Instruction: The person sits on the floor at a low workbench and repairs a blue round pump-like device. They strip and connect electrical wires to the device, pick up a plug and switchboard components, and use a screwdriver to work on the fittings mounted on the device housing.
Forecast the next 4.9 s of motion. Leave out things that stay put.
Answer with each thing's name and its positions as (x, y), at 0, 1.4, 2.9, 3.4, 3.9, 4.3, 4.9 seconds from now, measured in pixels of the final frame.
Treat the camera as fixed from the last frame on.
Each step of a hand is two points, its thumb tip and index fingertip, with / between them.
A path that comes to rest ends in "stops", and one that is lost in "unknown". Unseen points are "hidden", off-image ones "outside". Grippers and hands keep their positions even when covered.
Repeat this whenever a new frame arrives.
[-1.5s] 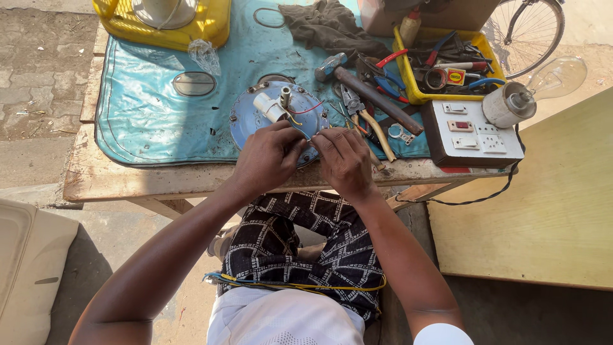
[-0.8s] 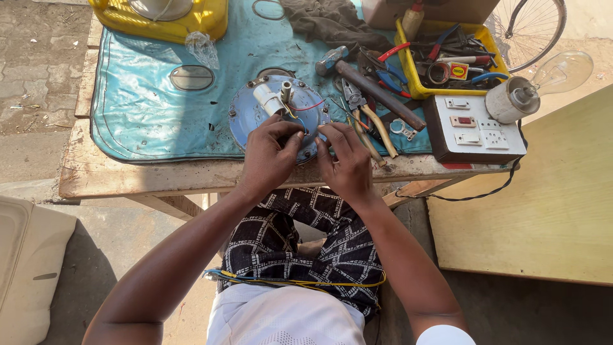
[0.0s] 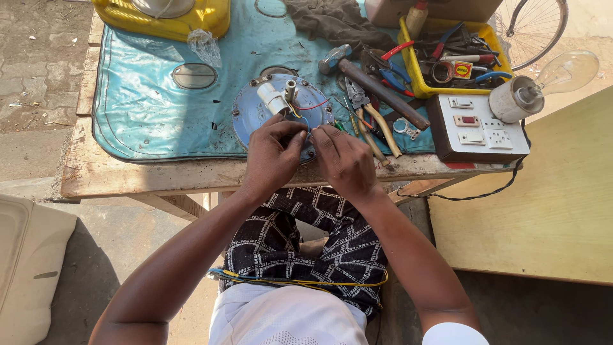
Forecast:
thin yellow and blue motor wires: (295, 113) (297, 114) (298, 124) stops
left hand: (301, 133)/(305, 128) (302, 132)/(305, 129) (288, 146)/(294, 128) (289, 150)/(304, 125) (291, 146)/(305, 128) (288, 151)/(307, 129) (290, 151)/(304, 134)
right hand: (315, 141)/(317, 129) (318, 139)/(321, 131) (311, 131)/(315, 125) (309, 142)/(310, 139) (316, 147)/(310, 135) stops

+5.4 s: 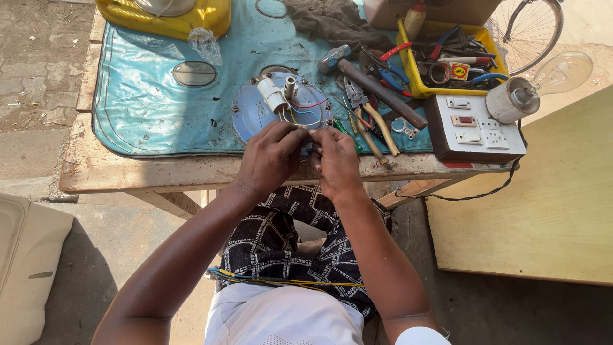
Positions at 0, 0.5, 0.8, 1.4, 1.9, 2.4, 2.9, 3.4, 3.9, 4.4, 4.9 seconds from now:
left hand: (298, 146)/(305, 130) (297, 148)/(307, 132) (296, 149)/(304, 133) (296, 152)/(307, 130) (296, 155)/(306, 133) (294, 153)/(305, 131) (295, 154)/(304, 135) (294, 153)/(303, 135) (293, 155)/(304, 135) (289, 154)/(297, 139) (211, 259)/(213, 291)
right hand: (315, 130)/(312, 140) (324, 145)/(314, 127) (314, 135)/(314, 137) (314, 140)/(317, 133) (317, 148)/(318, 131) (319, 143)/(321, 132) (316, 141)/(313, 145) (313, 141)/(316, 137) (313, 144)/(315, 136) (320, 157)/(329, 150) (345, 229)/(344, 228)

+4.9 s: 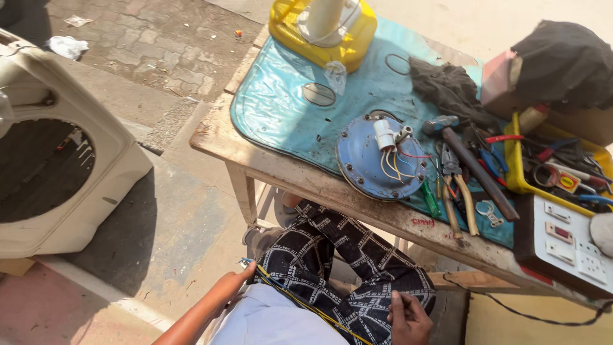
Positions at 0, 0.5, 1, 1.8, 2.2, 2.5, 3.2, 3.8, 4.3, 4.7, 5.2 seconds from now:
yellow test cable with blue probes and white plug: (306, 305) (311, 304) (369, 316) outside outside outside (398, 320) (391, 315) (392, 315) (394, 316) (399, 309)
left hand: (261, 257)/(249, 286) (279, 242)/(283, 241) (363, 296)/(373, 296) (379, 286)/(388, 286) (364, 283)/(370, 288) (383, 273)/(385, 280) (367, 220)/(370, 212) (380, 213)/(375, 214) stops
right hand: (395, 288)/(393, 287) (387, 286)/(384, 287) (371, 293)/(372, 276) outside outside (479, 280)/(479, 271) (467, 226)/(460, 222) (450, 217)/(443, 214) (451, 217)/(444, 213) (458, 220)/(452, 215) (453, 208)/(447, 206)

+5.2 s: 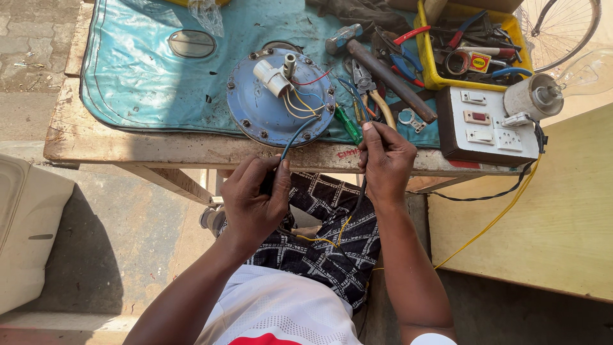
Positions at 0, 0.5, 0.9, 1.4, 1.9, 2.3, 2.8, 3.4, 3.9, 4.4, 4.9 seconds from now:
yellow test cable with blue probes and white plug: (337, 244) (336, 242) (336, 236) (328, 236) (332, 233) (341, 242) (340, 243) (341, 243) (341, 241) (334, 232) (338, 257)
left hand: (285, 162)/(282, 162) (287, 160)/(284, 159) (275, 168)/(273, 166) (252, 105)/(251, 100) (256, 106)/(256, 101) (283, 147)/(281, 139) (285, 154)/(283, 144) (283, 155)/(281, 145) (294, 142)/(291, 132) (287, 173)/(305, 164) (223, 204)/(237, 209)
right hand: (366, 126)/(362, 125) (364, 124)/(359, 122) (380, 129)/(373, 122) (358, 110)/(355, 110) (367, 108)/(363, 108) (371, 115)/(367, 114) (370, 114)/(366, 114) (371, 114)/(368, 113) (371, 113)/(367, 113) (364, 169)/(367, 159) (537, 128)/(552, 120)

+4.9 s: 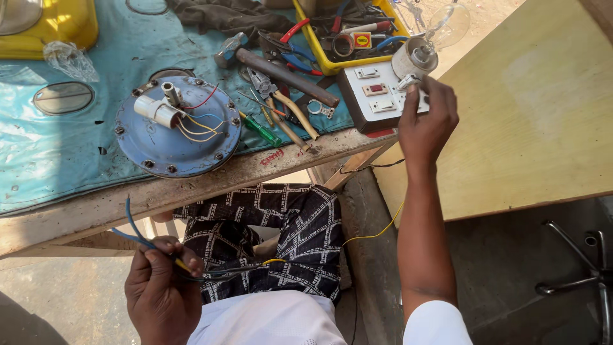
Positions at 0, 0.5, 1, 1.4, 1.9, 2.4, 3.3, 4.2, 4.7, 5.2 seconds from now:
yellow test cable with blue probes and white plug: (283, 261) (345, 220) (271, 263) (274, 107) (260, 63) stops
thin yellow and blue motor wires: (197, 130) (197, 130) (197, 130) (197, 130) (197, 130) (226, 125) (197, 115) (194, 122) stops
left hand: (149, 253)/(167, 252) (201, 246)/(218, 246) (117, 220)/(151, 220) outside/(7, 41) (128, 17)/(119, 31) (220, 104)/(208, 110) (205, 138)/(190, 115) (200, 132)/(190, 128) (198, 133)/(189, 126) (195, 132)/(188, 124)
right hand: (413, 87)/(422, 77) (421, 81)/(420, 91) (299, 284)/(297, 270) (425, 88)/(429, 81) (336, 22)/(339, 17) (235, 128)/(236, 122) (216, 116)/(219, 114) (208, 119)/(224, 102) (211, 117)/(229, 95) (213, 118)/(225, 100)

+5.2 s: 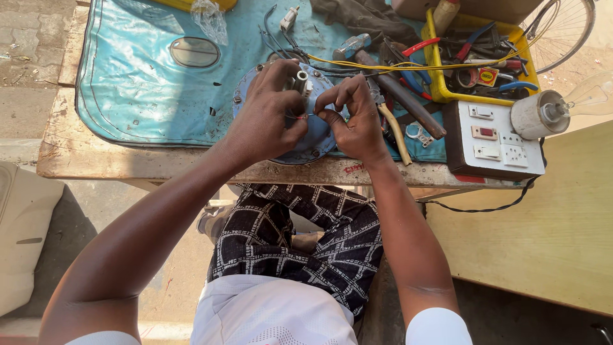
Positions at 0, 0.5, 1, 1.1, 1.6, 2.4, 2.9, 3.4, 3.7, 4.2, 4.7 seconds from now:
black and orange screwdriver: hidden hidden hidden hidden hidden (386, 114) (353, 155) (348, 147) (348, 145) (347, 142) (345, 140)
left hand: (304, 123)/(299, 113) (301, 113)/(294, 109) (298, 113)/(293, 111) (297, 111)/(293, 111) (293, 111)/(286, 111) (293, 105)/(282, 106) (287, 106)/(279, 104) stops
right hand: (320, 113)/(342, 102) (326, 99)/(344, 85) (319, 101)/(333, 86) (319, 103)/(333, 87) (333, 128)/(343, 115) (384, 129)/(388, 115) (360, 170)/(367, 163) (358, 161)/(362, 154) (357, 159)/(359, 152) (350, 149)/(360, 151) (345, 149)/(361, 153)

